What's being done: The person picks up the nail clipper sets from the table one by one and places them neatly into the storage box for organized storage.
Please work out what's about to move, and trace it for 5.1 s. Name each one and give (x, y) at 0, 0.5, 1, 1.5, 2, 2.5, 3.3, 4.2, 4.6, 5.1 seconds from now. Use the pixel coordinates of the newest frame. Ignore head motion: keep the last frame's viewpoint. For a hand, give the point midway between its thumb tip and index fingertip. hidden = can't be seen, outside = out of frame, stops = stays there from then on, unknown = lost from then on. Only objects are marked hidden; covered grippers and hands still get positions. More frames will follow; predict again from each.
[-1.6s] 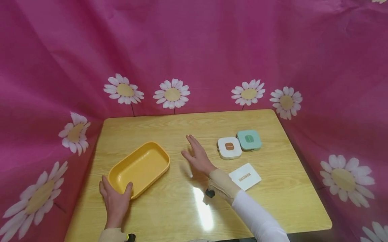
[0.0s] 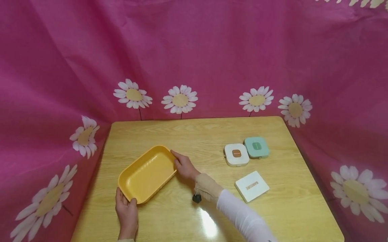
yellow plastic storage box: (147, 175) (149, 171) (151, 168) (156, 160) (159, 156) (162, 154) (171, 150) (180, 142) (184, 139) (186, 137)
left hand: (131, 189) (131, 185) (134, 180) (138, 170) (140, 163) (144, 160) (152, 152) (159, 143) (165, 140) (168, 137)
right hand: (176, 153) (177, 152) (180, 150) (183, 146) (188, 146) (190, 145) (198, 143) (205, 138) (209, 136) (211, 134)

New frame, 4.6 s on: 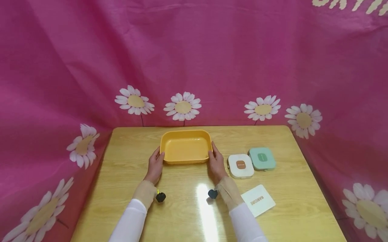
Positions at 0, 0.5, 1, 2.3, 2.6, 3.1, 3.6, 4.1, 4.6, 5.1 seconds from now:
yellow plastic storage box: (186, 147) (188, 145) (190, 143) (193, 145) stops
left hand: (166, 147) (169, 145) (171, 143) (174, 145) (175, 147) stops
right hand: (213, 145) (215, 142) (216, 141) (219, 143) (222, 144) (222, 145) (222, 145) (222, 144) (230, 147) (236, 158)

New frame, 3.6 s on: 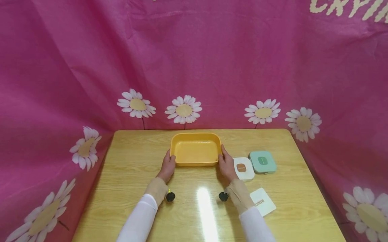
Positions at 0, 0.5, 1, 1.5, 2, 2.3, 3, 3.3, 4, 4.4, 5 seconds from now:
white square case with brown label: (241, 169) (241, 169) (241, 169) (241, 169) (241, 168) (241, 168) (240, 168) (240, 167) (238, 162) (236, 156) (229, 150)
right hand: (222, 148) (222, 146) (230, 149) (237, 161) (238, 168) (237, 167) (236, 167) (236, 165) (236, 160) (234, 154) (227, 149)

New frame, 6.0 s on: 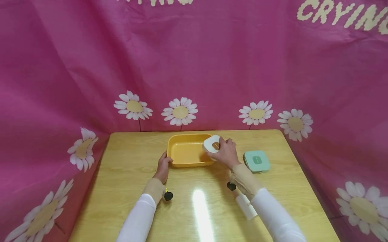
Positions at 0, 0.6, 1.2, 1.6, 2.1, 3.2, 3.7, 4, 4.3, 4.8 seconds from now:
white square case with brown label: (215, 146) (208, 145) (202, 143) (198, 144) (196, 147) (199, 150) (201, 151) stops
right hand: (214, 147) (209, 144) (204, 143) (197, 142) (194, 146) (197, 150) (198, 149) stops

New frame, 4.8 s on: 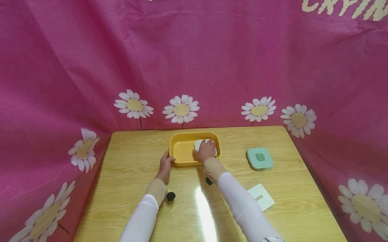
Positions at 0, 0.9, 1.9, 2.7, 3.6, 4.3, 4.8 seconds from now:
white rectangular manicure case: (257, 199) (257, 199) (257, 199) (257, 199) (255, 200) (254, 194) (250, 187)
right hand: (201, 144) (205, 142) (239, 161) (243, 184) (247, 193) (246, 188) (243, 180)

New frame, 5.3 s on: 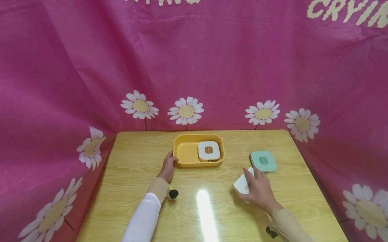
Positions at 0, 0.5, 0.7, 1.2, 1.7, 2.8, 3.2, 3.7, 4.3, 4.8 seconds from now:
white rectangular manicure case: (249, 184) (244, 183) (241, 181) (231, 171) (219, 162) (200, 144) (195, 143) (189, 143) (187, 148) (187, 149)
right hand: (241, 179) (237, 179) (233, 179) (226, 169) (214, 162) (196, 145) (191, 144) (185, 144) stops

